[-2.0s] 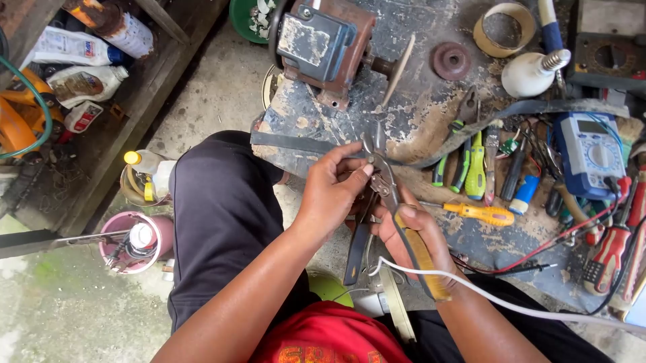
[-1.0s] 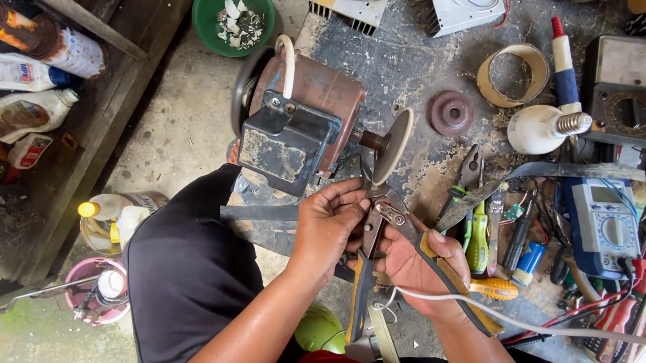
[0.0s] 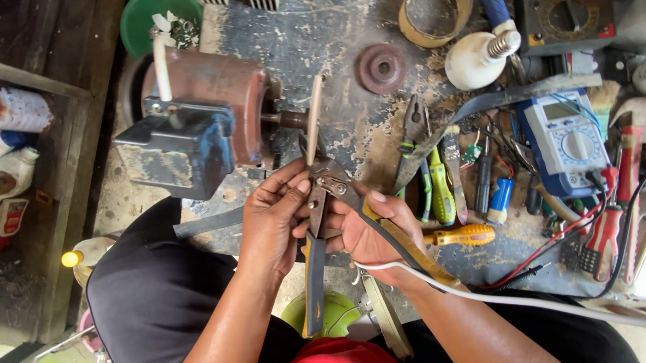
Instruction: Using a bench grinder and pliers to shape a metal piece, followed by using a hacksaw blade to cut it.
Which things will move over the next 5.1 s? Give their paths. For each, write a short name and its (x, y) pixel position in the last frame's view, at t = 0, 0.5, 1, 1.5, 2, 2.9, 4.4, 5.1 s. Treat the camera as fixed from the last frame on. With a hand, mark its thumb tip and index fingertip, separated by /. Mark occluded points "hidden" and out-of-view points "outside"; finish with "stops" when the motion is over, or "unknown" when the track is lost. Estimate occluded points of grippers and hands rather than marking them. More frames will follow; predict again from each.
tin snips with yellow and grey handles: (334, 200) (338, 197) (340, 199) (332, 199) (340, 196) (355, 190) (377, 164) (380, 163)
left hand: (303, 185)/(303, 164) (304, 185)/(303, 162) (305, 188)/(307, 168) (306, 186)/(304, 168) (303, 185)/(301, 167) (309, 192)/(308, 167) (324, 168)/(322, 159) (329, 173)/(329, 159)
right hand: (372, 195)/(330, 183) (368, 196)/(329, 176) (376, 206)/(322, 181) (366, 205)/(320, 184) (380, 190)/(351, 176) (399, 176)/(344, 175) (420, 147)/(410, 149) (420, 151)/(406, 157)

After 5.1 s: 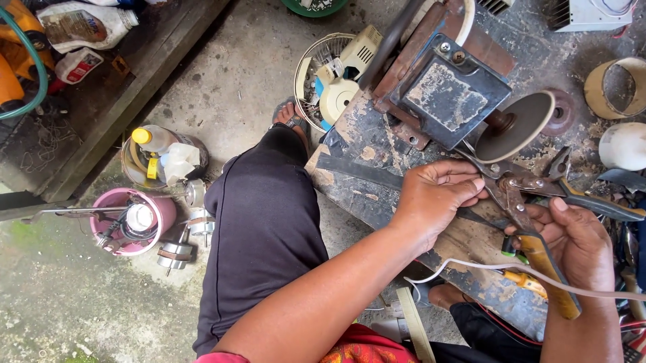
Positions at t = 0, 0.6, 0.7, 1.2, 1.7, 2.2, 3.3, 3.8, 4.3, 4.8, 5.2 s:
tin snips with yellow and grey handles: (525, 200) (537, 199) (537, 197) (539, 197) (538, 191) (534, 188) (544, 196) (542, 196) (542, 198) (541, 197) (537, 195)
left hand: (478, 186)/(477, 173) (479, 197)/(485, 175) (481, 196)/(487, 175) (484, 198)/(490, 174) (479, 193)/(484, 169) (474, 189)/(478, 166) (483, 204)/(493, 173) (481, 207)/(491, 170) (482, 207)/(493, 177) (478, 207)/(492, 175) (476, 206)/(489, 172)
right hand: (563, 206)/(540, 205) (570, 209)/(545, 210) (571, 210)/(547, 211) (573, 209)/(546, 208) (567, 204)/(542, 202) (557, 202)/(556, 212) (560, 212)/(543, 228) (554, 213)/(540, 230) (555, 215)/(540, 233) (555, 215)/(546, 234) (552, 213)/(537, 230)

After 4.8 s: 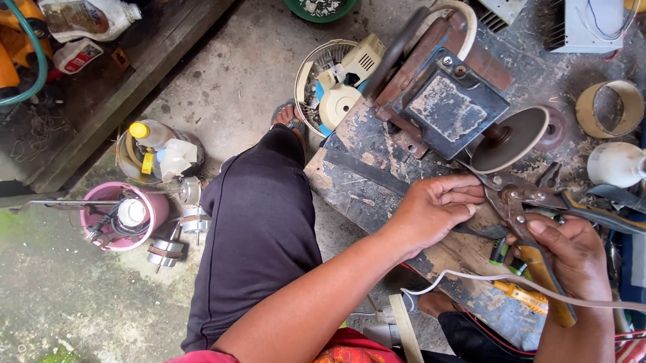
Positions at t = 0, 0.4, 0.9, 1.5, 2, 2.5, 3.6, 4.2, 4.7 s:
tin snips with yellow and grey handles: (526, 209) (523, 207) (523, 205) (534, 232) (525, 293) (557, 349) (508, 225) (509, 211) (513, 209)
left hand: (468, 215)/(481, 185) (466, 214)/(479, 182) (463, 213)/(477, 180) (474, 235)/(487, 205) (473, 284)/(471, 276) (484, 311)/(485, 303) (474, 216)/(458, 203) (476, 203)/(474, 191) (479, 205)/(484, 199)
right hand: (539, 227)/(530, 244) (536, 225)/(521, 241) (533, 223)/(522, 239) (550, 252)/(563, 273) (514, 322)/(531, 336) outside/(548, 322) (556, 262)/(561, 243) (519, 274)/(516, 231) (523, 273)/(522, 229)

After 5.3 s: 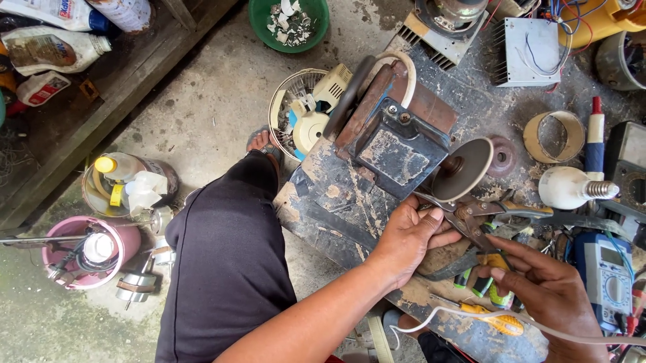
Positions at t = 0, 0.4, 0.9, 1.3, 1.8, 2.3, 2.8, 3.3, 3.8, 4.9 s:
tin snips with yellow and grey handles: (476, 222) (473, 219) (477, 219) (480, 219) (493, 224) (494, 226) (489, 220) (482, 219) (496, 265) outside
left hand: (440, 213)/(442, 204) (436, 210)/(437, 205) (442, 226)/(444, 206) (443, 230)/(450, 201) (451, 245)/(457, 203) (453, 251)/(460, 205) (449, 243)/(450, 199) (444, 240)/(450, 195) (461, 282)/(460, 254) outside
right hand: (496, 275)/(490, 237) (493, 275)/(488, 234) (498, 275)/(495, 236) (501, 275)/(500, 236) (513, 279)/(513, 243) (515, 281)/(514, 244) (507, 276)/(508, 237) (500, 273)/(499, 235) (507, 326)/(513, 284) outside

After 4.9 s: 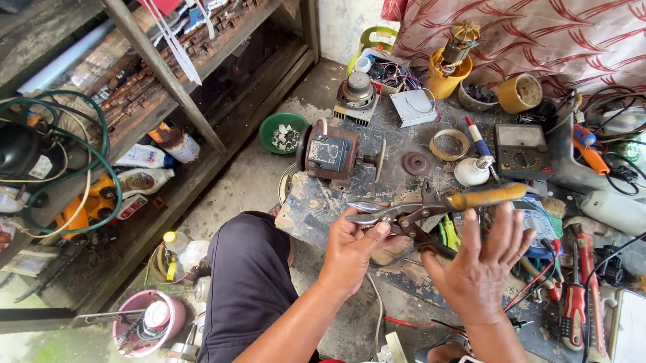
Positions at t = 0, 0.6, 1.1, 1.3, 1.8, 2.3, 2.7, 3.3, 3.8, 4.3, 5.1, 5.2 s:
tin snips with yellow and grey handles: (420, 217) (415, 230) (409, 228) (407, 230) (407, 234) (401, 236) (400, 236) (398, 234) (396, 234) (396, 235) (401, 244) (401, 243)
left hand: (385, 229)/(380, 210) (379, 225)/(379, 215) (382, 224)/(383, 203) (382, 224)/(383, 207) (376, 224)/(379, 201) (369, 221)/(372, 204) (370, 223)/(372, 206) (366, 221)/(369, 205) (367, 223)/(367, 207) (367, 226)/(368, 209) (373, 246)/(375, 236) (372, 247)/(375, 235)
right hand: (428, 249)/(469, 211) (427, 252)/(434, 215) (415, 257)/(426, 214) (408, 257)/(424, 216) (401, 258)/(423, 216) (405, 257)/(418, 218) (405, 258)/(419, 218) (407, 258)/(412, 218) (409, 259)/(411, 220) (413, 258)/(410, 220) (423, 248)/(420, 235) (425, 249)/(419, 234)

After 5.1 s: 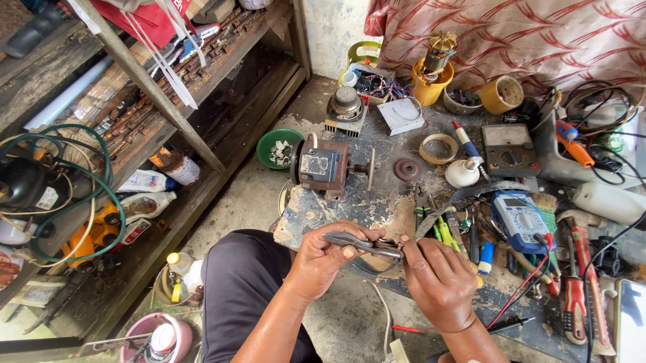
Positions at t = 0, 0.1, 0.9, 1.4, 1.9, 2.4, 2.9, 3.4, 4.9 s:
tin snips with yellow and grey handles: (387, 248) (387, 248) (376, 256) (375, 256) (372, 252) (369, 255) (370, 252) (373, 250) (358, 222)
left hand: (358, 252)/(361, 242) (357, 252)/(360, 242) (361, 242)/(362, 233) (360, 232)/(361, 229) (345, 232)/(343, 227) (337, 229)/(337, 224) (347, 228)/(346, 223) (352, 227)/(353, 223) (345, 212)/(347, 207)
right hand: (411, 252)/(405, 239) (412, 253)/(404, 238) (388, 270)/(389, 244) (386, 268)/(389, 240) (384, 259)/(385, 238) (382, 260)/(382, 240) (382, 260)/(386, 242) (383, 255)/(394, 245) (365, 228)/(364, 236)

